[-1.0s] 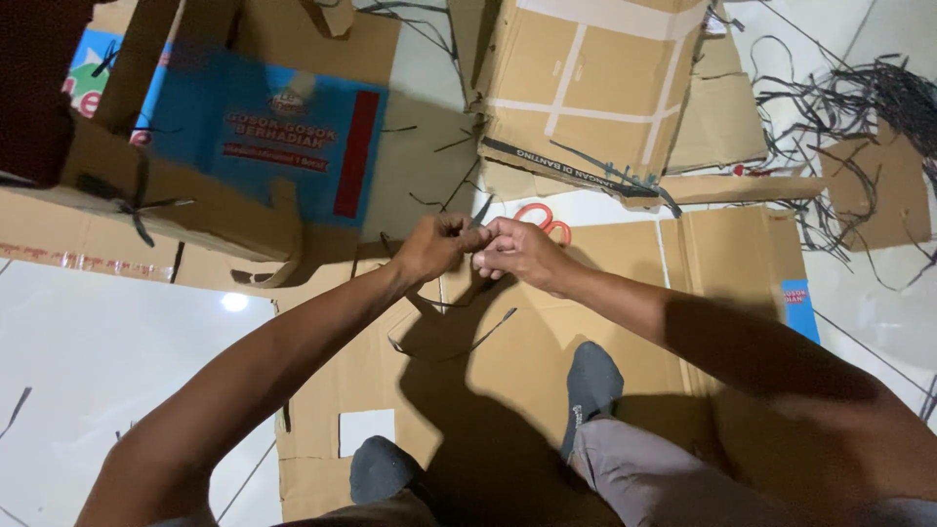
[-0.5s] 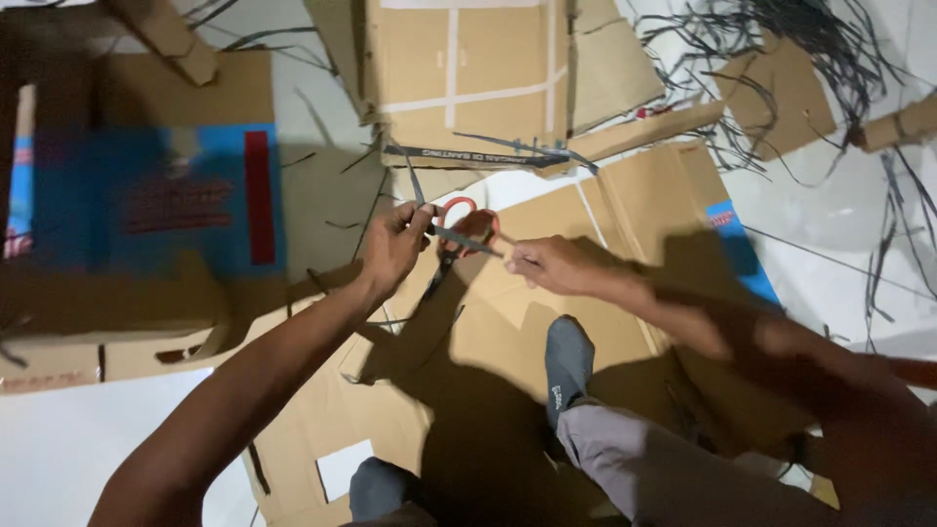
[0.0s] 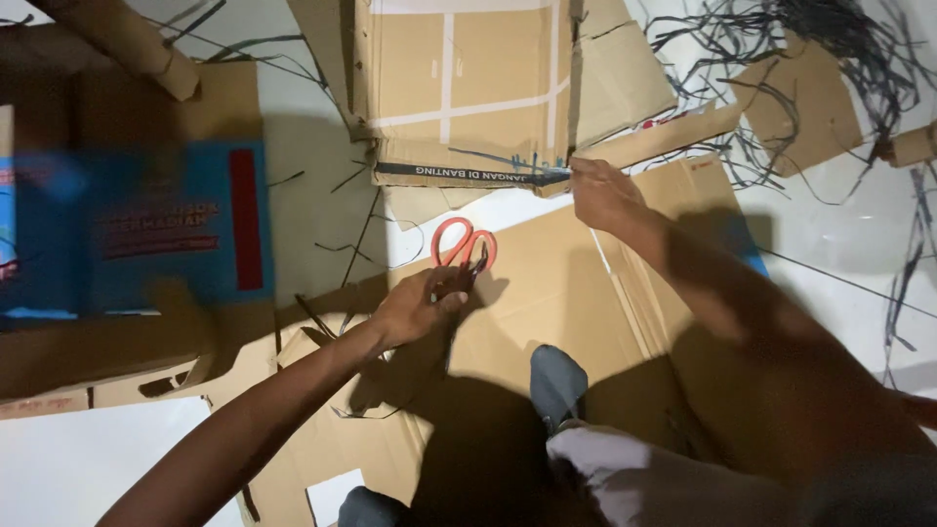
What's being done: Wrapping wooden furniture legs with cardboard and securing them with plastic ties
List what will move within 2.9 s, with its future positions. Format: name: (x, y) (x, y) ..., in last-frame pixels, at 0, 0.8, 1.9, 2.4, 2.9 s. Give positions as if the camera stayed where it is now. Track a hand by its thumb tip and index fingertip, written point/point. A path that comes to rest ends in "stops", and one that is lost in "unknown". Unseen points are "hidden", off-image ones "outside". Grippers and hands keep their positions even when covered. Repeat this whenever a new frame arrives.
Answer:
short black plastic tie: (451, 287) (438, 341) stops
long black plastic tie: (520, 162) (368, 295) (175, 346) (152, 337) (128, 356)
bent narrow cardboard strip: (202, 356) (202, 356) (180, 393) (121, 360) (114, 339)
left hand: (466, 296)/(459, 275) (283, 265)/(329, 277) (195, 417)/(202, 402) (119, 375)/outside (113, 349)/(16, 337)
right hand: (574, 189)/(571, 183) (400, 301)/(400, 295) (201, 339)/(203, 339) (124, 352)/(135, 322) (97, 373)/(86, 358)

